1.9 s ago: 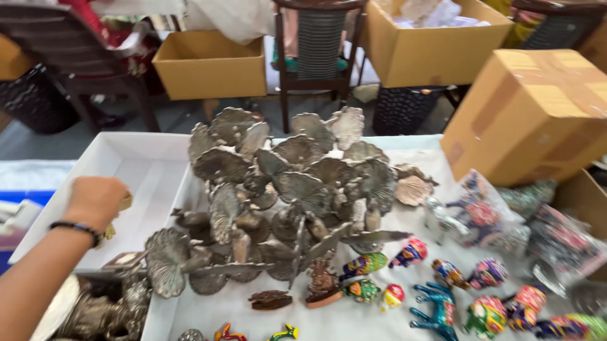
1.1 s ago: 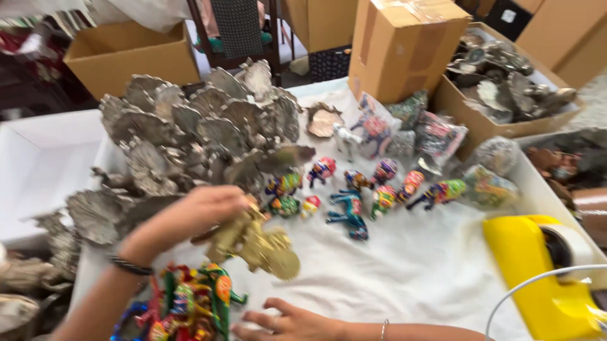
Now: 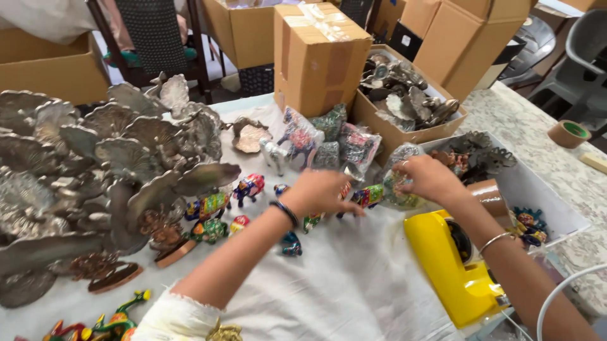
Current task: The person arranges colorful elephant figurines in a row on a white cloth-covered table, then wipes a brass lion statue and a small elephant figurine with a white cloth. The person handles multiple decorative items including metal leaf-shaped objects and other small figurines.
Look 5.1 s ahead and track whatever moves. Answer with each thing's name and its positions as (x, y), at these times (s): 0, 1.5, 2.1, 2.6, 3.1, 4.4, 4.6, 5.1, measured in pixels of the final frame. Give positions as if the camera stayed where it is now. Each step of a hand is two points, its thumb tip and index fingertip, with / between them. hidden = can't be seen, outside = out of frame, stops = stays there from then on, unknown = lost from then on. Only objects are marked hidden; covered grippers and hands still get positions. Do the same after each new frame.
large green elephant figurine: (312, 222) (318, 236) (310, 279) stops
purple elephant figurine: hidden (321, 186) (329, 225) stops
navy camel figurine: (366, 197) (372, 211) (384, 241) (384, 241) (384, 241) (387, 243) (363, 194) (347, 188)
bubble-wrapped metallic figurine: (406, 155) (398, 175) (399, 174) (398, 170) (383, 159) (382, 167) stops
bubble-wrapped green elephant: (401, 187) (349, 116) stops
left hand: (361, 211)/(346, 186) (362, 210)/(351, 207) (375, 204)/(354, 191) (361, 187)/(364, 164) (361, 179)/(357, 167) (284, 211)/(288, 206) (268, 224)/(270, 217) (298, 203)/(295, 191)
right hand: (400, 193)/(394, 172) (405, 173)/(399, 145) (409, 170)/(399, 153) (406, 165)/(393, 155) (389, 158)/(378, 144) (379, 248)/(366, 223) (370, 212)/(361, 187) (359, 210)/(355, 191)

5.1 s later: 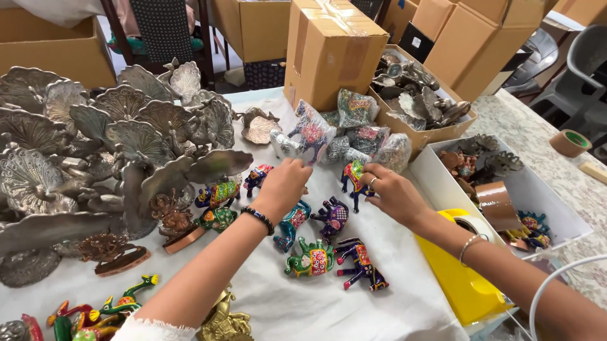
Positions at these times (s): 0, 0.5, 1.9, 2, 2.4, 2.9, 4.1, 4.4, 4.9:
purple elephant figurine: (332, 216) (332, 216) (332, 216) (332, 216) (332, 216) (332, 216) (352, 273) (357, 257) (289, 212)
small brown elephant figurine: (298, 182) (298, 182) (298, 182) (298, 182) (298, 182) (298, 182) (289, 271) stops
teal horse figurine: (292, 224) (299, 229) (291, 198) (302, 196) (318, 197) (317, 197) (276, 246) stops
dark horse figurine with red saddle: (360, 263) (360, 263) (337, 181) (337, 190) (338, 190) (341, 188) (338, 197) stops
left hand: (305, 192)/(303, 179) (309, 203)/(310, 196) (301, 180)/(303, 187) (311, 182)/(311, 190) (323, 183)/(320, 192) (323, 183)/(320, 193) (292, 288)/(297, 259) (293, 290)/(296, 261) (294, 294)/(293, 264)
right hand: (367, 200)/(363, 181) (372, 203)/(358, 175) (342, 200)/(351, 189) (340, 201)/(349, 190) (342, 202)/(350, 190) (340, 204)/(351, 189) (361, 293)/(344, 242) (357, 279)/(354, 235) (291, 217)/(290, 193)

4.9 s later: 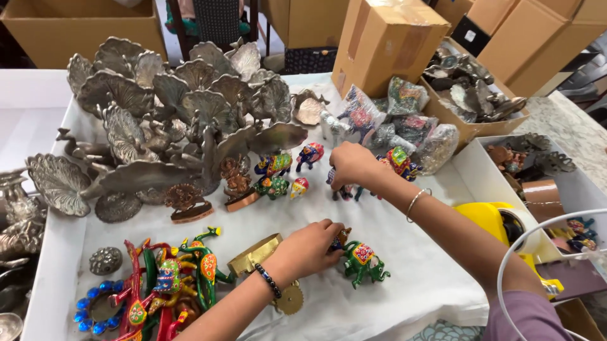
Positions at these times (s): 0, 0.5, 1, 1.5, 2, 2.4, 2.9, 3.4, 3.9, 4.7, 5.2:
blue elephant figurine with pink-red back: (310, 154) (310, 154) (307, 153) (326, 139) (321, 173) (307, 182) (307, 188) hidden hidden (313, 182) (313, 182)
tiny yellow and red figurine: (299, 188) (299, 188) (299, 188) (299, 188) (296, 203) (294, 217) (291, 218) (315, 189) (443, 139) (419, 171) (420, 173)
left hand: (341, 255)/(340, 230) (342, 255)/(340, 230) (340, 254)/(337, 230) (348, 237)/(344, 206) (296, 203)/(300, 192) (302, 241)/(292, 208) (300, 238)/(295, 204) (329, 215)/(319, 178) (377, 177)/(379, 120) (306, 183)/(309, 172) (302, 192)/(306, 181)
right hand: (338, 190)/(337, 169) (326, 161)/(329, 145) (312, 162)/(304, 148) (339, 146)/(332, 133) (345, 179)/(328, 169) (326, 189)/(310, 182) (323, 193)/(306, 185) (341, 183)/(338, 171) (444, 151)/(448, 135) (418, 171)/(419, 169) (421, 173)/(424, 172)

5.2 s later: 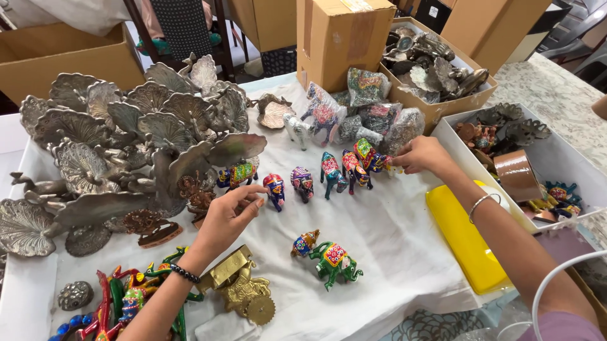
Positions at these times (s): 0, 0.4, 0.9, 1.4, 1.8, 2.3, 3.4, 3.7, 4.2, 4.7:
purple elephant figurine: (303, 182) (303, 182) (303, 182) (303, 182) (303, 182) (303, 182) (282, 191) (268, 201) stops
blue elephant figurine with pink-red back: (274, 189) (274, 189) (274, 205) (273, 197) (265, 198) (246, 209) stops
tiny yellow and red figurine: (393, 164) (388, 166) (318, 165) (298, 171) (335, 156) (309, 159) (286, 189) (287, 188) (277, 206) (277, 206)
left hand: (261, 204)/(265, 192) (266, 197)/(268, 181) (305, 201)/(285, 177) (285, 214)/(272, 193) (280, 216)/(274, 188) (291, 193)/(295, 171) (282, 186)/(295, 169) (285, 179)/(289, 164) (250, 175)/(248, 172) (228, 229)/(224, 201)
right hand: (392, 164)/(397, 162) (391, 167)/(402, 164) (336, 166)/(340, 151) (317, 172)/(322, 160) (360, 157)/(366, 147) (338, 160)/(346, 147) (308, 187)/(321, 185) (307, 189)/(321, 187) (310, 186)/(324, 178) (262, 182)/(258, 170)

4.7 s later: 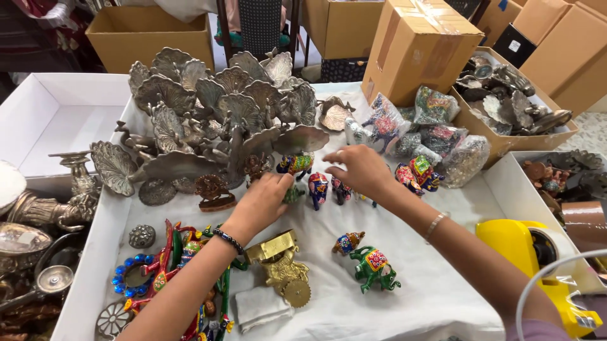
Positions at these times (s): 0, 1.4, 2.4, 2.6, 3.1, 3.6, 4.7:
blue elephant figurine with green-yellow saddle: (296, 164) (296, 195) (293, 183) stops
small green elephant figurine: (292, 194) (252, 220) (258, 204) (257, 185) (263, 179) (259, 181) (259, 181)
tall copper deity statuette: (256, 170) (256, 170) (261, 151) (283, 150) (308, 146) (316, 153) (242, 171)
short copper statuette on oval base: (214, 193) (214, 193) (214, 193) (214, 193) (214, 193) (214, 193) (139, 190)
left hand: (286, 209)/(289, 182) (261, 246)/(273, 192) (267, 227)/(260, 189) (270, 205)/(262, 170) (273, 191)/(266, 161) (268, 195)/(256, 162) (151, 185)/(143, 178)
right hand: (329, 172)/(326, 160) (308, 183)/(286, 185) (279, 139)/(278, 134) (297, 131)/(296, 125) (323, 128)/(324, 123) (325, 133)/(325, 126) (255, 156)/(254, 145)

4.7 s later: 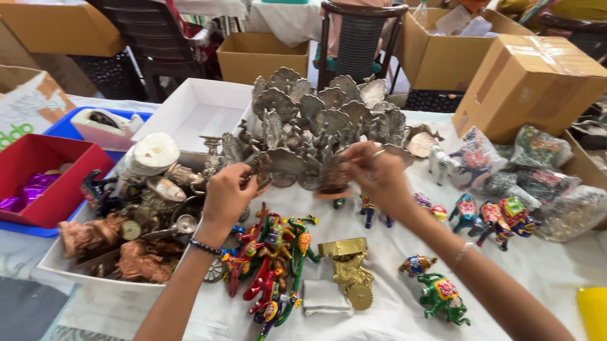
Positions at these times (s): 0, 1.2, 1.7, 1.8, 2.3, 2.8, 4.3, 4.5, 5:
small brown elephant figurine: (416, 264) (416, 264) (416, 264) (416, 264) (416, 264) (416, 264) (278, 203) (275, 204) (269, 201)
tall copper deity statuette: (333, 179) (246, 198) stops
short copper statuette on oval base: (252, 179) (223, 195) (223, 193) (224, 193) (226, 190) (226, 198) stops
left hand: (257, 178)/(252, 171) (227, 197)/(218, 202) (227, 196)/(220, 199) (227, 196)/(220, 200) (231, 197)/(217, 189) (227, 195)/(207, 179) (292, 254)/(299, 238) stops
right hand: (347, 168)/(347, 158) (252, 181)/(238, 182) (251, 177)/(238, 183) (250, 177)/(237, 184) (259, 182)/(241, 183) (406, 267)/(397, 247) (270, 197)/(279, 194) (266, 197)/(281, 191) (358, 225)/(371, 205)

